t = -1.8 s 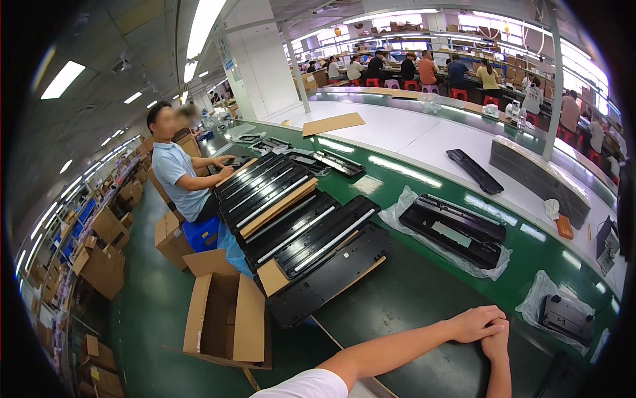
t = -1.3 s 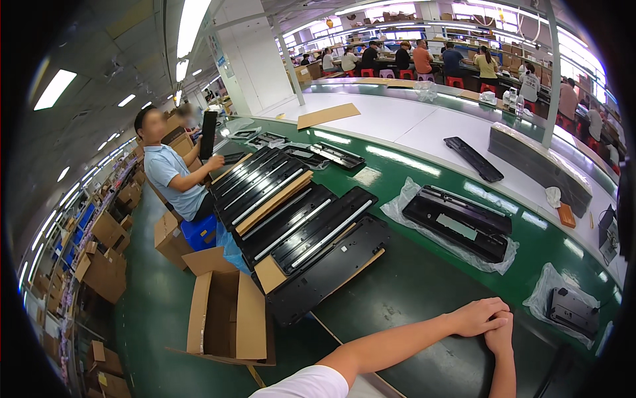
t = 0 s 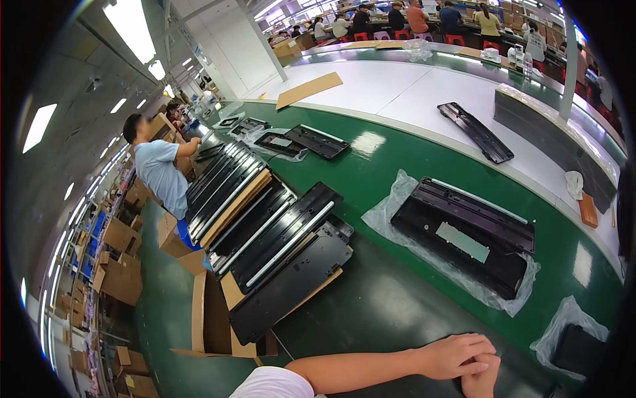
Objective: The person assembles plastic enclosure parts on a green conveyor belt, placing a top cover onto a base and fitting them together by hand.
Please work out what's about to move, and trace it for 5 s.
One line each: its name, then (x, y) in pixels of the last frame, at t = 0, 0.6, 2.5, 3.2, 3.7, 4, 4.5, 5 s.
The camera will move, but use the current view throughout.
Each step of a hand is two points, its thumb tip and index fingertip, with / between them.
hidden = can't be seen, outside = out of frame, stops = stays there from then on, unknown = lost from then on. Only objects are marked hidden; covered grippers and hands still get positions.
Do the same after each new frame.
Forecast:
left hand: (480, 369)/(490, 353) (477, 364)/(484, 351) (431, 384)/(436, 366) (405, 390)/(409, 372) (408, 375)/(411, 363) (411, 364)/(414, 352) (389, 384)/(389, 376) (378, 382)/(375, 377)
right hand: (463, 359)/(465, 353) (459, 356)/(459, 354) outside/(442, 394) (451, 397)/(456, 395) (447, 396)/(453, 393) (449, 394)/(453, 391) (449, 393)/(454, 389) (444, 394)/(449, 389)

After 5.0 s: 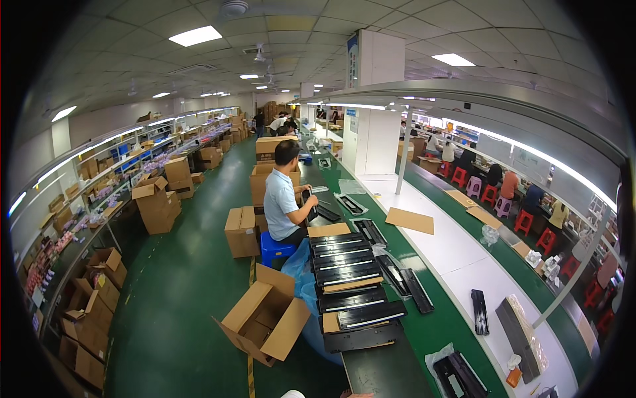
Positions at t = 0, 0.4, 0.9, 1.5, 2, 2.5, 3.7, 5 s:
black plastic top cover: (471, 374) (471, 374) (471, 374) (471, 374) (471, 374) (471, 374) (484, 385) (483, 370)
black enclosure base with cable: (451, 381) (451, 381) (451, 381) (451, 381) (451, 381) (451, 381) (456, 396) (453, 383)
left hand: outside outside outside outside outside outside (467, 368)/(471, 365) (455, 370)/(471, 349)
right hand: outside outside outside outside outside outside outside (474, 371)/(470, 371)

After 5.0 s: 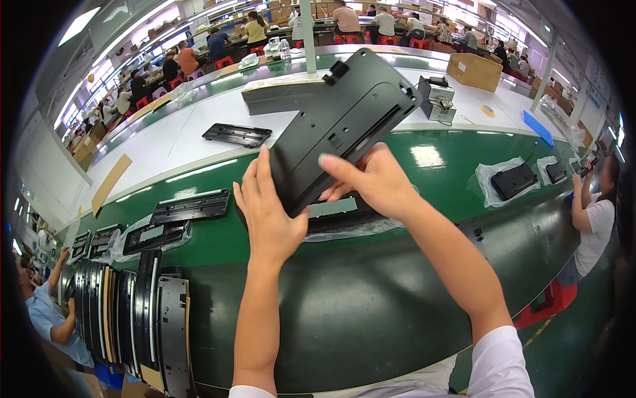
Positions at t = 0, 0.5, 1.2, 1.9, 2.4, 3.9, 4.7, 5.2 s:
black plastic top cover: (338, 129) (208, 153) (207, 152) (340, 168) (344, 177) (354, 207) (349, 206) (353, 201)
black enclosure base with cable: (336, 213) (336, 212) (335, 211) (391, 201) (391, 201) (391, 201) (379, 213) (369, 211)
left hand: (303, 197)/(267, 148) (252, 191)/(243, 173) (255, 193)/(241, 172) (305, 200)/(313, 155) (306, 203)/(320, 163) (321, 234)/(325, 198) (346, 230)/(343, 192) (307, 219)/(302, 201)
right hand: (330, 152)/(325, 164) (376, 183)/(382, 181) (385, 182)/(387, 180) (382, 171)/(379, 171) (380, 172)/(381, 164) (409, 209)/(407, 198) (398, 193)/(402, 188) (412, 190)/(408, 187)

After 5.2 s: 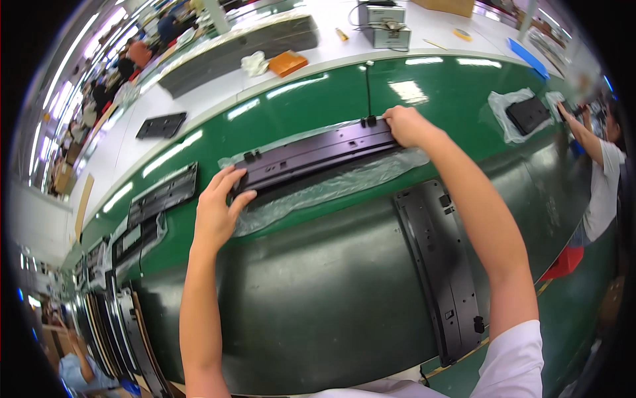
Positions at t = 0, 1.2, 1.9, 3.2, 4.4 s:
black plastic top cover: (313, 154) (305, 154) (306, 170) (122, 295) (122, 295)
black enclosure base with cable: (317, 171) (302, 170) (311, 188) (154, 289) (154, 289)
black plastic top cover: (163, 194) (163, 194) (163, 194) (121, 216) (48, 241)
black enclosure base with cable: (134, 240) (134, 240) (134, 240) (134, 240) (183, 205)
left hand: (253, 193)/(243, 171) (259, 182)/(251, 172) (237, 264)/(220, 237) (180, 240)/(139, 222) (92, 263)/(58, 262)
right hand: (393, 127)/(387, 123) (399, 117)/(397, 118) (321, 158)/(324, 132) (197, 143)/(206, 123) (222, 178)/(220, 169)

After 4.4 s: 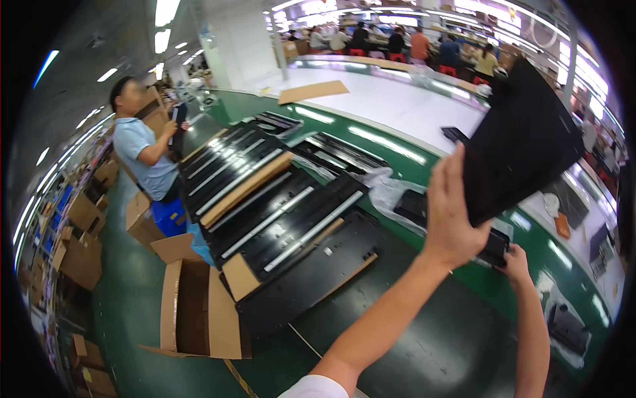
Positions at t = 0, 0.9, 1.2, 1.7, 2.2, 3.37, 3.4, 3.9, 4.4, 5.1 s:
black plastic top cover: (517, 144) (421, 122) (425, 121) (429, 124) (466, 162) (512, 234) (513, 234) (512, 232) (505, 239) (496, 265)
black enclosure base with cable: (467, 234) (473, 251) (470, 252) (478, 260) stops
left hand: (479, 208)/(457, 142) (461, 185)/(444, 152) (463, 188)/(443, 149) (466, 192)/(446, 152) (475, 219)/(479, 178) (499, 239)/(526, 224) (499, 239)/(526, 224) (491, 234)/(522, 218) (487, 244)/(512, 225) (488, 281)/(507, 252)
right hand: (504, 255)/(503, 245) (509, 261)/(509, 260) (512, 266)/(512, 266) (523, 259)/(523, 260) (536, 246)/(531, 243) (521, 264)/(526, 254) (523, 263)/(528, 254) (531, 261)/(534, 254) (528, 269)/(533, 257) (540, 276)/(537, 273)

